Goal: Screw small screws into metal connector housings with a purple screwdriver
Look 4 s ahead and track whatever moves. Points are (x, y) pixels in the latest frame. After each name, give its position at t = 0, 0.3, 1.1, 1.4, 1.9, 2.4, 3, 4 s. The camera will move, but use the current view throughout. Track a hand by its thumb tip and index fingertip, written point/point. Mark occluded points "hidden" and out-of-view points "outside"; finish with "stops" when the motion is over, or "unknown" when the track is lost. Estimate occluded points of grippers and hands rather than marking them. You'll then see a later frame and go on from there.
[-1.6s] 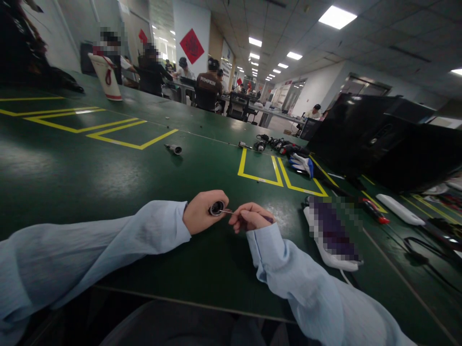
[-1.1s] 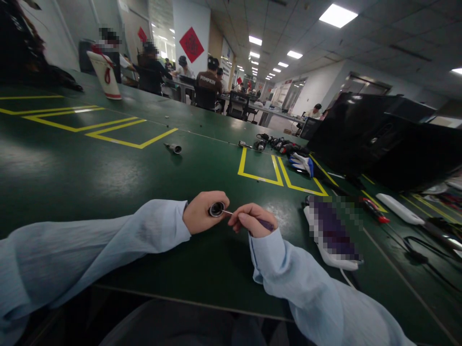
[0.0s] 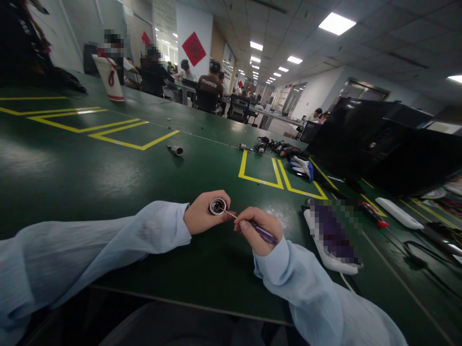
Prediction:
purple screwdriver: (253, 227) (257, 225) (258, 213) (239, 210) (266, 172) (254, 183) (234, 201) (243, 225)
metal connector housing: (217, 207) (217, 205) (218, 205) (227, 204) (264, 170) (271, 174) (261, 171) (261, 171)
metal connector housing: (176, 151) (176, 151) (176, 151) (176, 151) (176, 151) (177, 150) (199, 180) (211, 220)
left hand: (235, 215)/(228, 211) (236, 214)/(229, 210) (238, 215)/(230, 208) (231, 214)/(241, 200) (214, 174)/(209, 151) (183, 154)/(181, 141) (208, 190)/(204, 181) (223, 225)/(219, 221)
right hand: (243, 222)/(236, 228) (247, 220)/(240, 226) (250, 211)/(243, 209) (224, 214)/(229, 208) (264, 174)/(267, 171) (272, 169)/(277, 165) (226, 189)/(221, 201) (232, 215)/(230, 229)

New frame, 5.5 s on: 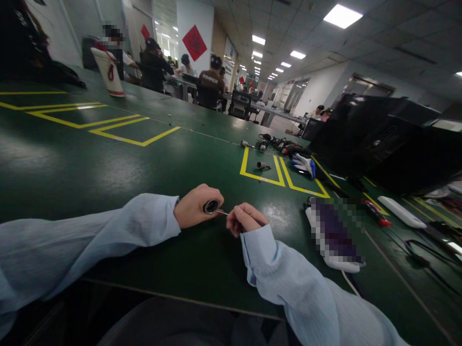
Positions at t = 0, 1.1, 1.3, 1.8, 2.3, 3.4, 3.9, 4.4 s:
right hand: (236, 206)/(232, 219) (238, 206)/(235, 218) (237, 207)/(235, 219) (240, 206)/(238, 218) (232, 216)/(228, 229) (242, 205)/(239, 217) (240, 212)/(236, 225) (241, 212)/(236, 224)

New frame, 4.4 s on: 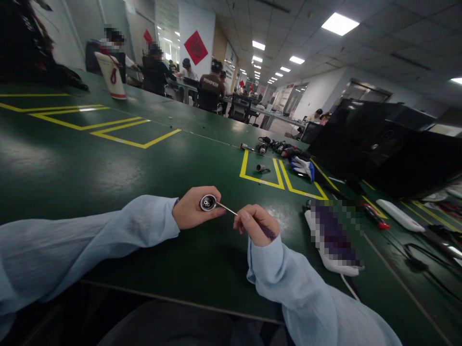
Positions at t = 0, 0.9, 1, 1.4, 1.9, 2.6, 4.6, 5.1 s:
purple screwdriver: (249, 221) (244, 226) (246, 224) (233, 214) (284, 183) hidden hidden hidden
metal connector housing: (208, 203) (207, 204) (207, 204) (219, 207) (276, 176) (280, 176) (276, 181) (276, 181)
metal connector housing: (245, 146) (245, 146) (245, 146) (245, 146) (245, 146) (245, 146) hidden (216, 132)
left hand: (225, 212)/(215, 209) (223, 212)/(214, 209) (222, 212)/(214, 209) (221, 218)/(231, 204) (224, 200)/(230, 177) (223, 205)/(231, 193) (200, 153)/(200, 152) (203, 150)/(203, 149)
right hand: (240, 214)/(235, 226) (231, 219)/(228, 230) (237, 218)/(233, 230) (213, 219)/(218, 211) (273, 179)/(279, 179) (277, 177)/(277, 175) (226, 137)/(225, 134) (219, 138)/(219, 137)

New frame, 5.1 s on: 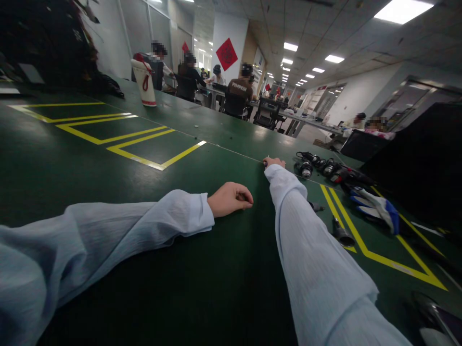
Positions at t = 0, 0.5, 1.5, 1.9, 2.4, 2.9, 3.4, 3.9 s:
metal connector housing: (266, 163) (260, 192) hidden hidden hidden hidden hidden hidden
right hand: (264, 166)/(263, 164) (257, 189)/(255, 187) unknown

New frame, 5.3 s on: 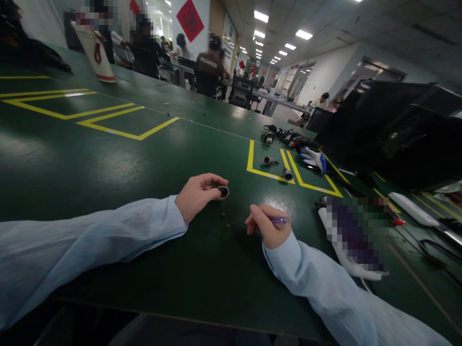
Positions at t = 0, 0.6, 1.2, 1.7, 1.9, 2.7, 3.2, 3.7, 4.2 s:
purple screwdriver: (263, 222) (266, 216) (247, 221) (246, 223) (245, 225) (243, 225) stops
right hand: (251, 206)/(248, 227) (253, 201)/(252, 221) (239, 220)/(233, 217) (237, 219)/(232, 216) (236, 221)/(231, 218) (235, 221)/(230, 219) stops

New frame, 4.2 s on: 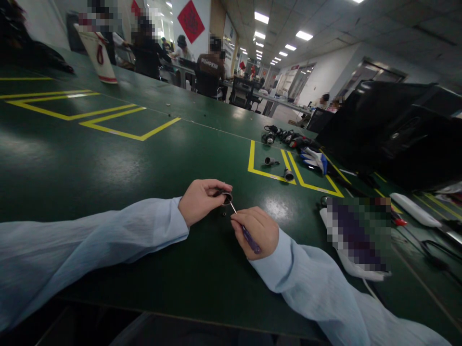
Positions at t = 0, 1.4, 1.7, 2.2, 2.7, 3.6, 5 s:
purple screwdriver: (243, 228) (266, 223) (262, 216) (252, 217) (249, 218) (253, 221) (257, 218)
metal connector housing: (226, 198) (224, 192) (224, 193) (227, 196) (226, 197) (179, 145) (207, 189)
small screw: (224, 213) (233, 229) (227, 210) hidden hidden hidden hidden
left hand: (230, 198)/(232, 190) (227, 197)/(228, 183) (228, 196)/(228, 184) (230, 197)/(233, 186) (230, 197)/(236, 188) (182, 147)/(183, 139) (215, 203)/(210, 189)
right hand: (236, 224)/(229, 222) (250, 210)/(248, 229) (256, 204)/(249, 217) (242, 216)/(235, 214) (240, 217)/(233, 216) (243, 218)/(238, 219) (254, 219)/(240, 220)

